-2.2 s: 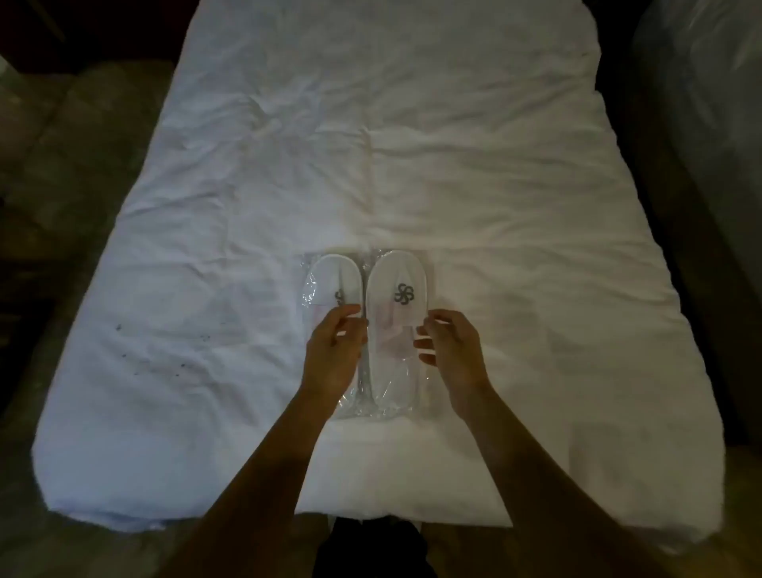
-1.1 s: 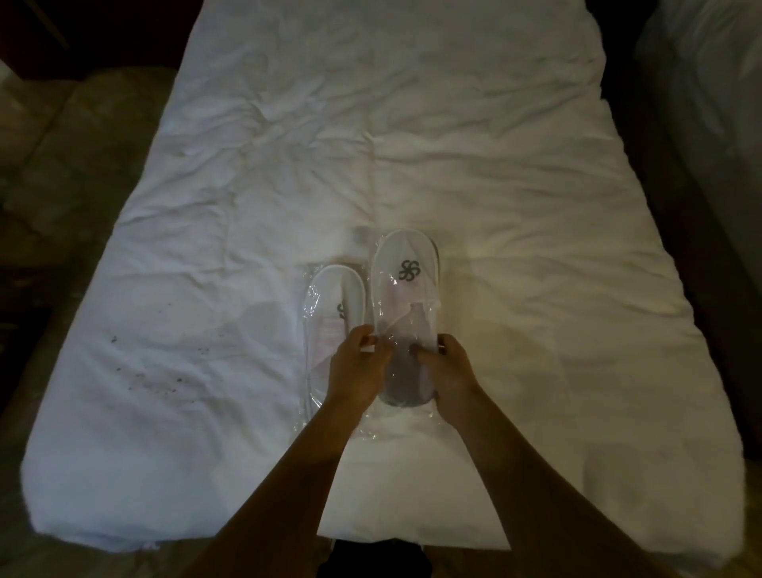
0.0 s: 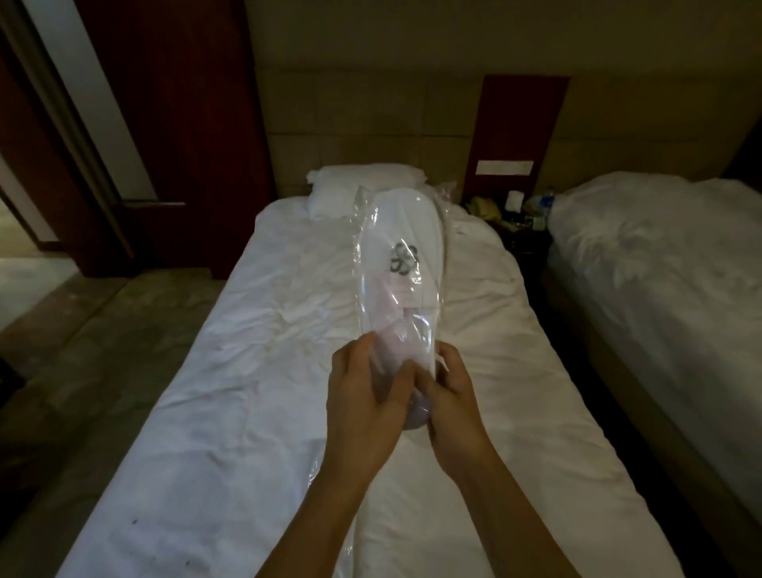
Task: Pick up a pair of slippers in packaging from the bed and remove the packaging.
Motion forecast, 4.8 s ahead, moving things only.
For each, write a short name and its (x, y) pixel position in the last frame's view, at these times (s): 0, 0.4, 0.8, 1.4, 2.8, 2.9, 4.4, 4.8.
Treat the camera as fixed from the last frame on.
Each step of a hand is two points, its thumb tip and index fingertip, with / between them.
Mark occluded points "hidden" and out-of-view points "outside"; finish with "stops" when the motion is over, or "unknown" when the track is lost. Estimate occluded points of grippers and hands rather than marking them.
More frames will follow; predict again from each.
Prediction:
white slipper with flower logo: hidden (365, 243) (359, 271) (388, 294) (422, 258) (437, 253) (401, 255) (371, 231)
white slipper with flower logo: (401, 304) (387, 243) hidden hidden hidden hidden hidden hidden
clear plastic slipper wrapper: (401, 304) (375, 240) (357, 272) (388, 295) (422, 258) (437, 254) (402, 255) (371, 237)
left hand: (407, 359)/(374, 325) (414, 318)/(392, 298) (356, 322)/(361, 303) (363, 335)/(366, 319) (379, 382)/(391, 403) (374, 387)/(390, 405) (402, 284)/(390, 276) (371, 250)/(359, 245)
right hand: (407, 364)/(411, 342) (381, 349)/(385, 315) (403, 335)/(406, 309) (390, 336)/(386, 321) (405, 315)/(412, 303) (414, 302)/(419, 291) (426, 289)/(437, 288) (389, 366)/(380, 366)

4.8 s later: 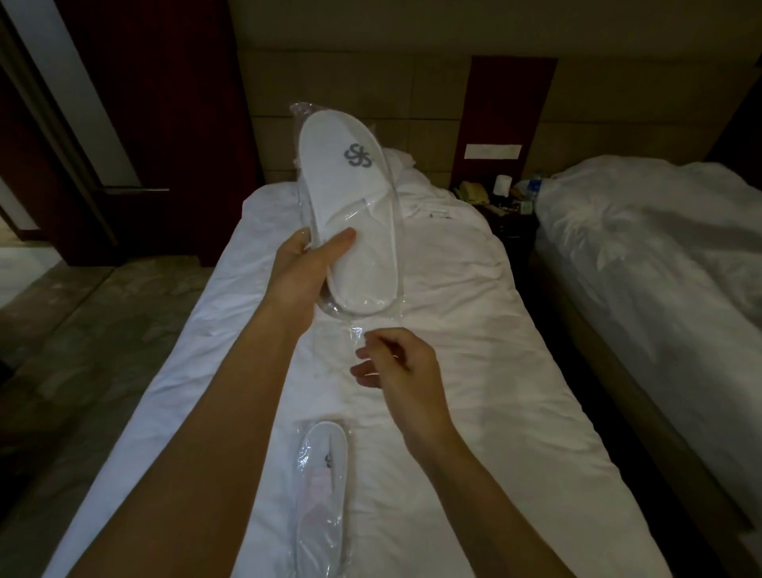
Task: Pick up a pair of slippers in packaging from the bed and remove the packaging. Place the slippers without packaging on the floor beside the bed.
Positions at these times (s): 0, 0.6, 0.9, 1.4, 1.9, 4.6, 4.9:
white slipper with flower logo: (352, 212) (360, 222) (385, 233) (393, 255) (413, 291) (490, 502) (465, 489)
white slipper with flower logo: hidden hidden hidden hidden hidden (470, 563) (445, 566)
clear plastic slipper wrapper: (352, 217) (358, 223) (382, 230) (386, 216) (393, 216) (375, 495) (375, 495)
left hand: (353, 231)/(342, 226) (361, 252)/(357, 242) (377, 267)/(374, 274) (385, 244)/(379, 246) (396, 247)/(389, 245) (431, 467)/(455, 494) (455, 488)/(499, 517)
right hand: (371, 343)/(362, 343) (374, 313)/(377, 299) (389, 322)/(394, 302) (392, 351)/(398, 337) (428, 388)/(433, 371) outside outside/(483, 564)

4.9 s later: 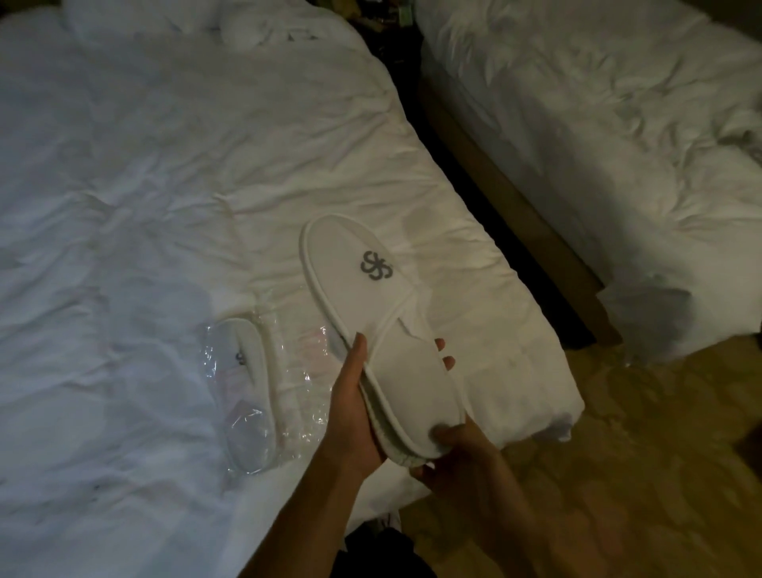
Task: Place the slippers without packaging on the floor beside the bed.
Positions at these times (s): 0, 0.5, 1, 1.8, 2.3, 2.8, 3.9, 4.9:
white slipper with flower logo: (385, 334) (354, 331) (410, 338) (652, 352) (731, 358) (725, 315) (573, 362) (521, 368)
white slipper with flower logo: (379, 411) (374, 370) (370, 328) (611, 300) (696, 298) (715, 268) (597, 342) (533, 355)
left hand: (372, 336)/(424, 347) (361, 346)/(405, 358) (413, 367)/(413, 355) (649, 327)/(578, 313) (727, 325)/(647, 275) (723, 259)/(686, 255) (600, 342)/(595, 327) (538, 348)/(537, 340)
right hand: (422, 443)/(416, 393) (396, 414)/(403, 380) (418, 338)/(422, 336) (665, 363)/(676, 345) outside/(747, 358) (742, 333)/(732, 328) (565, 369)/(562, 368) (512, 374)/(514, 374)

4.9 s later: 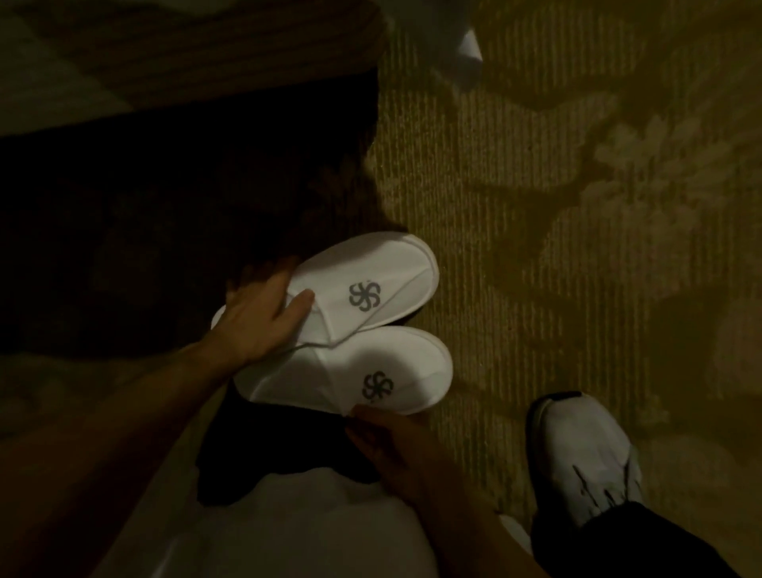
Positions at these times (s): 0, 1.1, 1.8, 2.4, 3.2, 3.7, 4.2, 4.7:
white slipper with flower logo: (345, 373) (344, 384) (340, 394) (338, 392) (330, 423) (335, 430) stops
white slipper with flower logo: (330, 298) (337, 308) (324, 312) (329, 316) (323, 352) (330, 366) stops
left hand: (307, 290)/(297, 251) (322, 309)/(312, 267) (359, 328)/(336, 275) (334, 378)/(283, 383) (326, 417)/(310, 416) (329, 426)/(318, 422) (332, 423)/(324, 422) (330, 411)/(319, 411)
right hand: (349, 418)/(355, 395) (363, 419)/(365, 414) (368, 296)/(368, 250) (375, 315)/(381, 253) (371, 320)/(369, 301) (374, 330)/(366, 313) stops

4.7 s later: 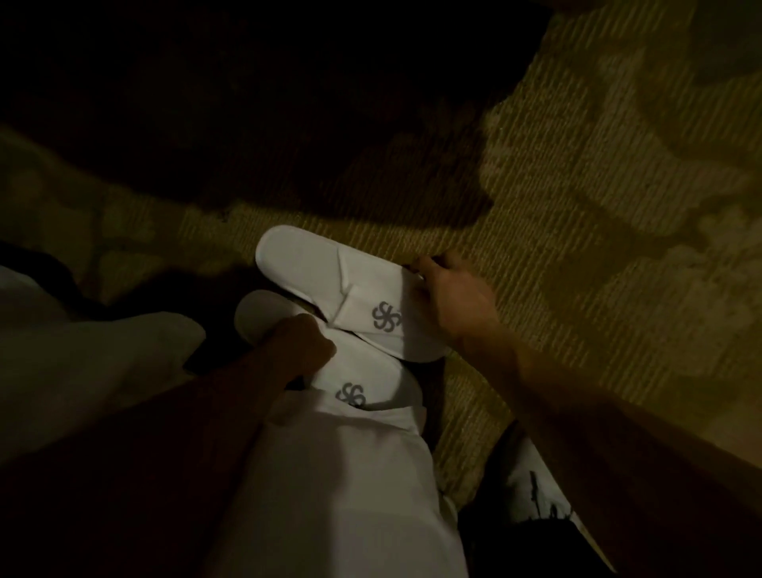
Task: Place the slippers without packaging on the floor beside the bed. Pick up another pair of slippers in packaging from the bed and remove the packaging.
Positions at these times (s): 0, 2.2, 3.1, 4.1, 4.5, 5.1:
left hand: (330, 339)/(314, 335) (324, 360)/(321, 338) (344, 364)/(331, 374) unknown

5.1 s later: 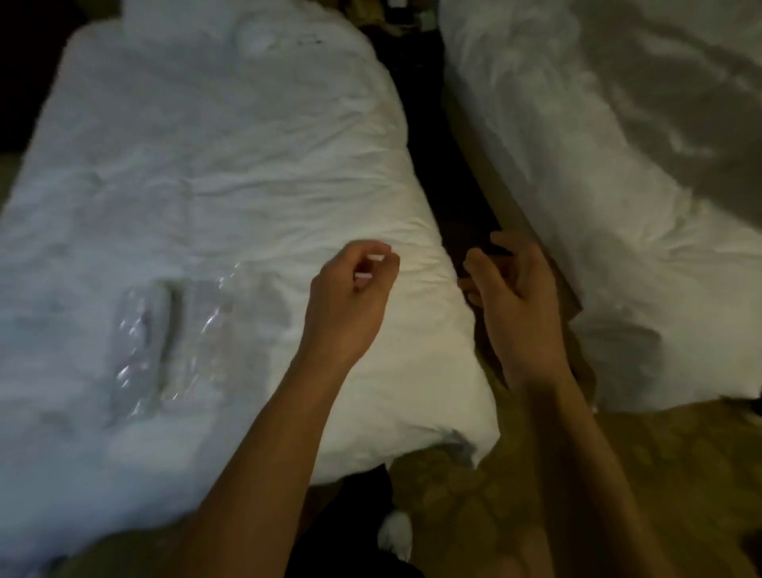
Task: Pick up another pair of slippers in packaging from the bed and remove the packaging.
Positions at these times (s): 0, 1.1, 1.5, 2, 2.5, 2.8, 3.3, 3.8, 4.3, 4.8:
pair of white slippers in plastic packaging: (143, 348) (143, 348) (143, 348) (145, 335) (115, 325) (41, 249) outside outside outside hidden
left hand: (396, 251)/(400, 245) outside (28, 320)/(40, 319) (129, 355)/(129, 358) (101, 333)/(105, 339) (13, 270)/(15, 270) outside outside outside outside
right hand: (471, 244)/(487, 226) (13, 296)/(26, 286) (83, 313)/(90, 304) (128, 357)/(157, 340) (100, 323)/(136, 311) (32, 266)/(94, 246) outside outside outside unknown

